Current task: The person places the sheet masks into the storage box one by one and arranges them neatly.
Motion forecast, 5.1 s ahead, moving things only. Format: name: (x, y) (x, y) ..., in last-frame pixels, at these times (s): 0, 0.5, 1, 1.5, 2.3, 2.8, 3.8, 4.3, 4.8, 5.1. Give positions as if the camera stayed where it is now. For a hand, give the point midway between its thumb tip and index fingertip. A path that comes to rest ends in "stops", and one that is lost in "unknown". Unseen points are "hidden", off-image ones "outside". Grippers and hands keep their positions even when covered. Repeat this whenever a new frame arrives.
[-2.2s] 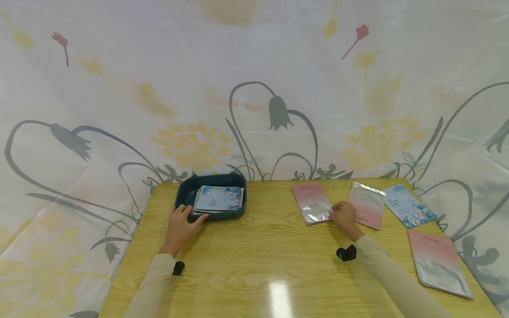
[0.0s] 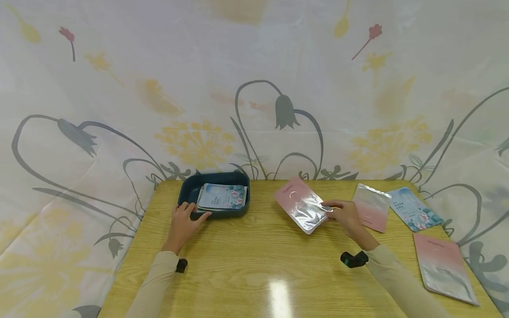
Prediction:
pink and silver sheet mask packet: (302, 206) (295, 205) (287, 202) (279, 197) (264, 191) (251, 188) (229, 189) (221, 191) stops
right hand: (326, 207) (319, 205) (311, 202) (304, 199) (288, 191) (276, 186) (253, 182) (241, 179) (243, 188) (240, 185)

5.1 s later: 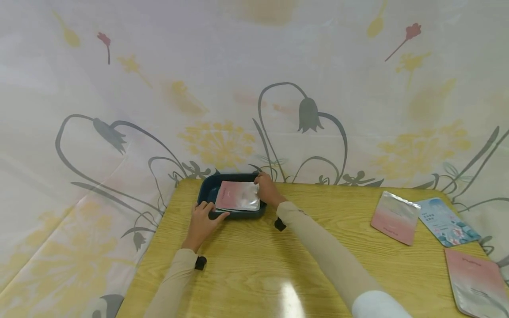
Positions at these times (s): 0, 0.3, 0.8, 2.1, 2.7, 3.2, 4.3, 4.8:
right hand: (259, 186) (257, 188) (268, 192) (339, 204) (366, 208) (389, 217) (406, 238) (414, 232)

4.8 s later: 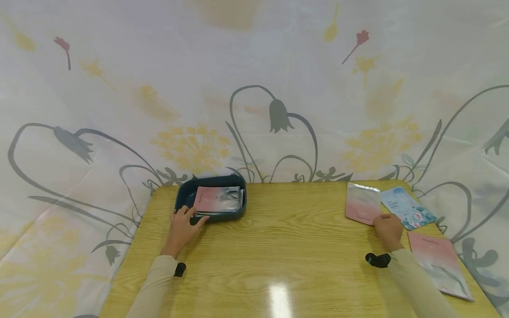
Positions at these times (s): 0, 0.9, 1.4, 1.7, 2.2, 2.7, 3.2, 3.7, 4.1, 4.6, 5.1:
pink and silver sheet mask packet: (363, 204) (360, 208) (349, 207) (339, 206) (327, 206) (318, 206) (302, 203) (281, 198) (267, 193) (249, 190) (233, 192)
right hand: (381, 220) (379, 220) (374, 218) (361, 215) (351, 212) (342, 211) (327, 205) (307, 197) (292, 191) (274, 186) (256, 186)

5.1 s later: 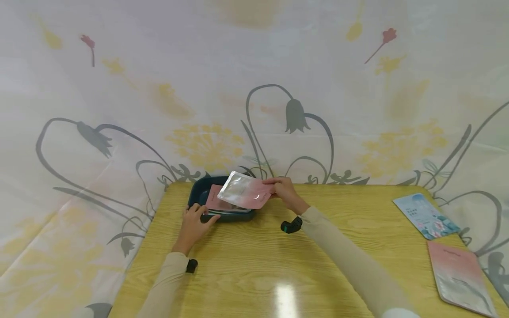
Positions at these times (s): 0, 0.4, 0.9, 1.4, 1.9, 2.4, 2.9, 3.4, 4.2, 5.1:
pink and silver sheet mask packet: (245, 191) (235, 193) (230, 197) stops
right hand: (269, 186) (256, 185) (250, 186) (246, 190) (249, 190) (260, 196) (278, 204) (301, 208) (334, 212) (382, 227)

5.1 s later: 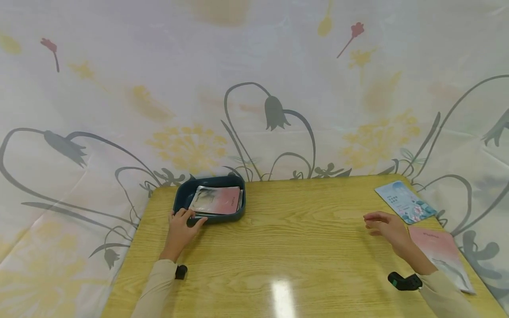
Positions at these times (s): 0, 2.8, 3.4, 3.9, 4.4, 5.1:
pink and silver sheet mask packet: (439, 258) hidden (402, 254) (376, 243) (354, 236) (329, 227)

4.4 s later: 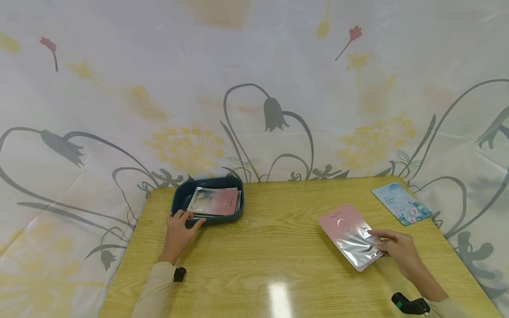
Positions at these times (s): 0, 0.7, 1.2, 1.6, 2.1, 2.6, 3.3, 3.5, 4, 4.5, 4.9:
pink and silver sheet mask packet: (352, 237) (327, 227) (315, 222) (303, 217) (286, 209) (271, 203) (255, 197) (247, 196) (230, 195) (215, 198) (213, 198)
right hand: (372, 237) (347, 222) (336, 217) (324, 210) (307, 203) (292, 197) (274, 190) (267, 189) (248, 185) (234, 187) (229, 193)

